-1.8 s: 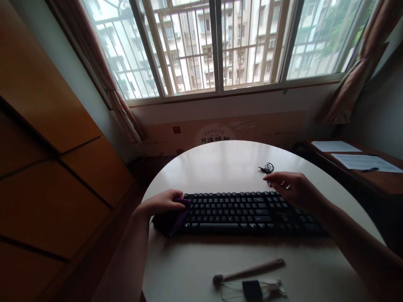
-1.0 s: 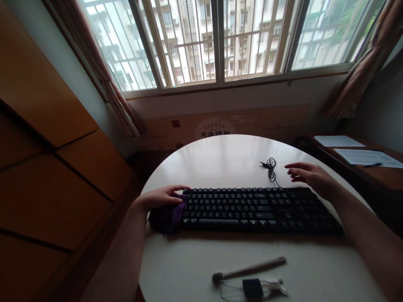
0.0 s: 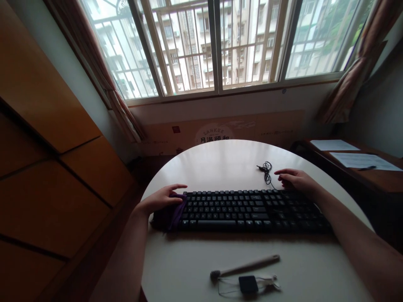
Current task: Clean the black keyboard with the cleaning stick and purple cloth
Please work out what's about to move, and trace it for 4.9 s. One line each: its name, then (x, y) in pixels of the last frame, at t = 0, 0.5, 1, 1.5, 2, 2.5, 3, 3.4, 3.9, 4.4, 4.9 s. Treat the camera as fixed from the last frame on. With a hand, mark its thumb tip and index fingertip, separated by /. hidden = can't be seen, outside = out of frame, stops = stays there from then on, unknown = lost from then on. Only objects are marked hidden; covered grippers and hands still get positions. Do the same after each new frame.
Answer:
purple cloth: (169, 213) (179, 211) (177, 212) (177, 212) (181, 212) (184, 211) (184, 211) (184, 211) (184, 212) (192, 214) (192, 215)
left hand: (185, 200)/(188, 190) (189, 202)/(189, 191) (191, 203)/(192, 196) (190, 202)/(190, 191) (192, 202)/(190, 201) (196, 202)/(197, 191) (196, 201)/(199, 193) (197, 201)/(199, 192) (195, 200)/(195, 199) (202, 202)/(200, 196) (202, 202)/(201, 198)

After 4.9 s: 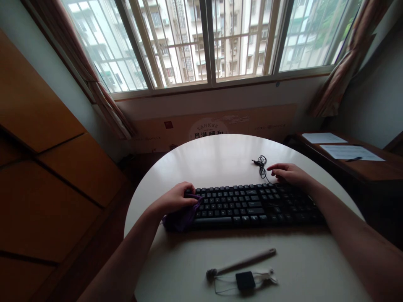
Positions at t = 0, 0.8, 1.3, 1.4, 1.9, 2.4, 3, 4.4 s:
left hand: (196, 200)/(195, 197) (202, 200)/(200, 198) (202, 201)/(197, 200) (202, 200)/(197, 199) (202, 199)/(197, 198) (201, 200)/(200, 197) (205, 200)/(200, 197) (210, 198)/(206, 196)

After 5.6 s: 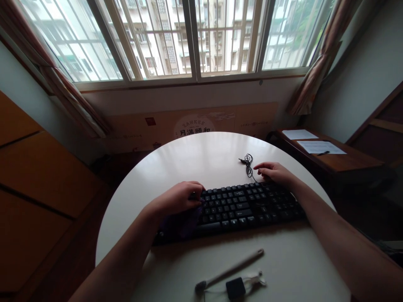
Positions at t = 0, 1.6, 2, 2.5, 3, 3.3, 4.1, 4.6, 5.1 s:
purple cloth: (184, 222) hidden (189, 221) (192, 221) (192, 220) (189, 222) (200, 220) stops

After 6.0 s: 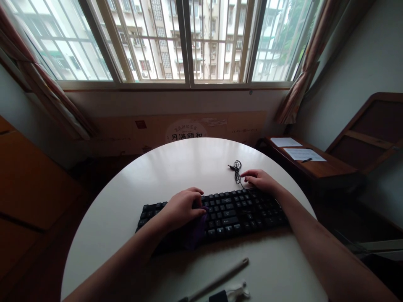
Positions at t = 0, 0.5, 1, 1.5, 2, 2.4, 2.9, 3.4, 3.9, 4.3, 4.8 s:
purple cloth: (192, 231) (192, 231) (190, 226) (196, 226) (196, 229) (197, 228) (197, 228) (200, 230) (208, 226) (203, 232) (206, 228)
left hand: (205, 212)/(200, 211) (202, 209)/(198, 209) (204, 208)/(200, 207) (210, 208)/(207, 206) (210, 210)/(205, 208) (210, 208)/(206, 207) (210, 208)/(209, 206) (214, 208)/(210, 208) (222, 209)/(218, 209) (209, 222)/(209, 223) (219, 209)/(219, 210)

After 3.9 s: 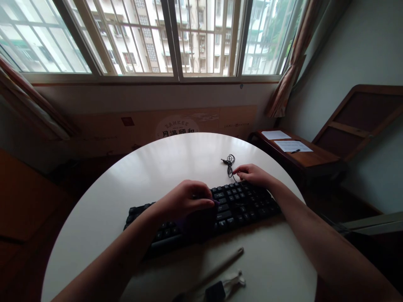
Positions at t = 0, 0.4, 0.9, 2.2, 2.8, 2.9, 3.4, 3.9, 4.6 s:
purple cloth: (201, 221) (196, 228) (199, 224) (202, 220) (201, 220) (201, 220) (207, 221) (207, 219) (208, 215)
left hand: (214, 203)/(211, 204) (202, 217)/(202, 218) (212, 203)/(212, 204) (210, 203)/(213, 189) (209, 201)/(214, 187) (209, 202)/(213, 195) (216, 202)/(217, 197) (215, 201)/(217, 193) (212, 193)/(212, 193)

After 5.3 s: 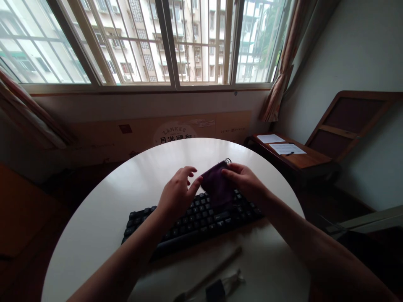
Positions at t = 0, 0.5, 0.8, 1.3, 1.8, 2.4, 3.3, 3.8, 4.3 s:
purple cloth: (217, 183) (226, 193) (223, 194) (223, 194) (258, 171) (239, 196) (232, 198) hidden hidden
left hand: (201, 180)/(197, 175) (194, 197)/(192, 186) (199, 200)/(198, 195) (200, 200)/(199, 198) (199, 200)/(199, 197) (186, 194)/(187, 190) (183, 195)/(182, 199) stops
right hand: (224, 172)/(221, 173) (229, 208)/(221, 208) (225, 208)/(219, 209) (225, 208)/(220, 210) (270, 157)/(266, 164) (239, 199)/(234, 198) (232, 204)/(230, 206) (230, 204)/(225, 203) (239, 197)/(236, 199)

